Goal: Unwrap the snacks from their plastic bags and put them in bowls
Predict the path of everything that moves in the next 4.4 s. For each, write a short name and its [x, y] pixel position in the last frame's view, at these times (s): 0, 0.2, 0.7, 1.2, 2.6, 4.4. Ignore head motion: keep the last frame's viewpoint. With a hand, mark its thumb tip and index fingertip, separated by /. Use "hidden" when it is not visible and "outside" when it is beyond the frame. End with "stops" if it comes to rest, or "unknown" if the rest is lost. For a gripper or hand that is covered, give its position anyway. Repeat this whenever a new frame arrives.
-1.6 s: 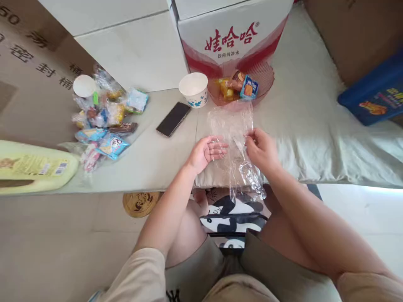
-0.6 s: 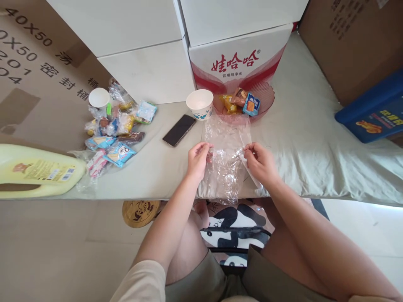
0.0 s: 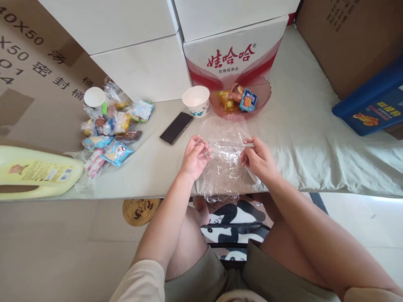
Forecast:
clear plastic wrap: [224, 156] [225, 156] [225, 157] [225, 160] [232, 145] hidden
left hand: [207, 140]/[202, 142] [216, 145]/[221, 152] [214, 158]/[213, 155] [214, 152]/[209, 140] [215, 149]/[211, 147] [146, 90]/[145, 94]
right hand: [245, 150]/[243, 145] [243, 149]/[241, 144] [244, 154]/[242, 160] [239, 150]/[244, 134] [246, 151]/[249, 147] [228, 153]/[221, 154]

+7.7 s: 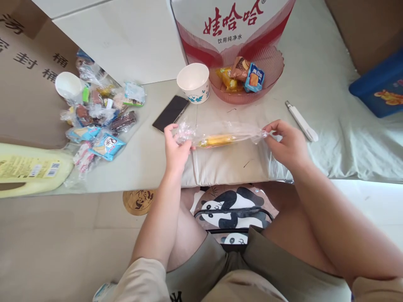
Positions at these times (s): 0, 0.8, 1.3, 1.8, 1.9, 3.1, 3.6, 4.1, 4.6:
yellow snack packet: [219, 140] [215, 144] [246, 126] [245, 84] stops
clear plastic wrap: [225, 135] [216, 155] [210, 155] [212, 154] [214, 153] [227, 137] [224, 144] [225, 154] [237, 166]
left hand: [190, 143]/[184, 130] [203, 158]/[198, 150] [184, 137]/[176, 146] [201, 153]/[193, 150] [193, 144]/[187, 140] [198, 153]/[201, 155] [191, 138]/[189, 143] [192, 150]/[193, 145] [210, 141]/[204, 131]
right hand: [264, 137]/[262, 135] [233, 155]/[226, 147] [243, 127]/[241, 126] [235, 154]/[227, 147] [238, 154]/[226, 150] [257, 153]/[247, 138] [258, 137]/[257, 142] [256, 152]/[255, 127] [236, 159]/[238, 157]

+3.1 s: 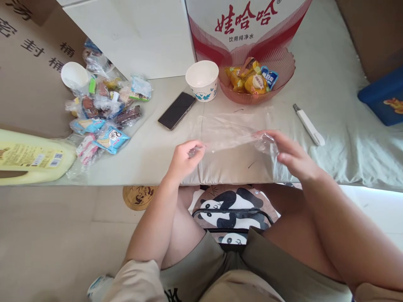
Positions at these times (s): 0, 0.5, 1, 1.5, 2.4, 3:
clear plastic wrap: [234, 137] [231, 143] [230, 153] [242, 166] [238, 155] [236, 145]
left hand: [204, 151]/[206, 153] [198, 135]/[195, 140] [197, 148]/[198, 143] [218, 140]/[212, 129] [212, 132]/[214, 146] [229, 146]/[227, 143]
right hand: [264, 154]/[254, 138] [265, 138]/[263, 143] [261, 153]/[262, 128] [242, 159]/[244, 157] [253, 141]/[251, 138] [247, 140]/[249, 128]

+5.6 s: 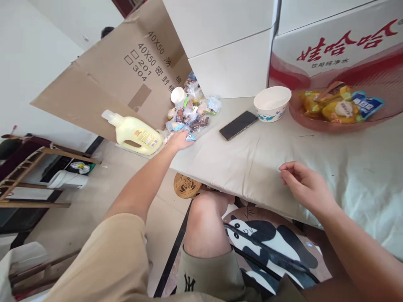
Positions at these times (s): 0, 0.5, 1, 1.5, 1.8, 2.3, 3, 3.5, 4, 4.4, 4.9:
white utility knife: outside outside outside [318, 157] [348, 165] [385, 172] stops
light blue snack packet: [187, 137] [224, 141] [271, 139] [299, 146] [283, 137] [289, 162] [294, 158] [297, 160] [305, 169] [328, 166] [343, 93]
clear plastic wrap: [187, 137] [224, 139] [278, 138] [304, 148] [295, 138] [294, 157] [294, 159] [299, 169] [292, 169] [295, 165] [302, 171]
left hand: [194, 134]/[188, 131] [212, 136]/[224, 138] [273, 148]/[264, 132] [309, 162]/[297, 141] [292, 146]/[274, 127] [279, 139]/[273, 146] [261, 151]/[261, 151] [271, 169]/[259, 178] [281, 151]/[272, 159] [265, 145]/[258, 150] [257, 145]/[254, 150]
right hand: [280, 173]/[279, 172] [318, 163]/[314, 159] outside [322, 168]/[311, 159] [349, 170]/[339, 162] [301, 181]/[297, 168] [328, 176]/[323, 175] [310, 184]/[305, 182] [302, 183]/[309, 156] [321, 172]/[318, 156] [363, 151]/[377, 118]

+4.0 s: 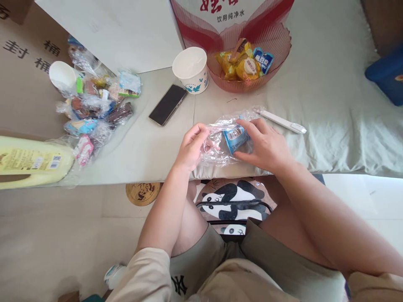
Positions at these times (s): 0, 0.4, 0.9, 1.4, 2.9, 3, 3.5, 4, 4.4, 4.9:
light blue snack packet: [236, 137] [249, 129] [242, 54] [235, 40] stops
clear plastic wrap: [220, 143] [216, 142] [224, 146] [216, 142] [227, 131] [225, 134] [220, 152] [252, 187] [232, 142] [223, 136]
left hand: [210, 127]/[206, 137] [195, 125]/[191, 133] [188, 127]/[187, 134] [202, 144]/[199, 129] [192, 132]/[186, 130] [188, 131]/[183, 127] [184, 139]/[179, 127] [215, 145]/[215, 130] [216, 132]/[218, 130] [216, 130]/[211, 128]
right hand: [236, 150]/[235, 124] [244, 136]/[240, 122] [263, 108]/[267, 75] [235, 164]/[230, 134] [258, 116]/[259, 124] [259, 117]/[259, 124] [249, 148]/[246, 120] [268, 122]/[251, 117] [233, 136]/[235, 137] [236, 138]/[233, 132]

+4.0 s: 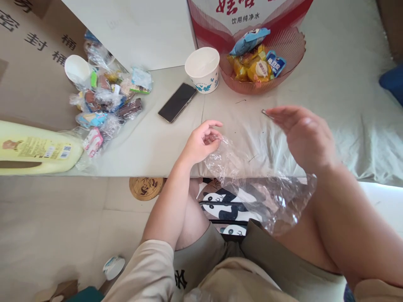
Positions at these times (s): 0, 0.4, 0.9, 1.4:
clear plastic wrap: [258, 186] [241, 141] [231, 135] [229, 153]
left hand: [223, 143]/[223, 129] [227, 130]/[227, 128] [225, 129]/[220, 127] [208, 126]/[211, 135]
right hand: [281, 122]/[261, 117] [242, 135]/[243, 136] [245, 137]/[242, 132] [248, 131]/[246, 140]

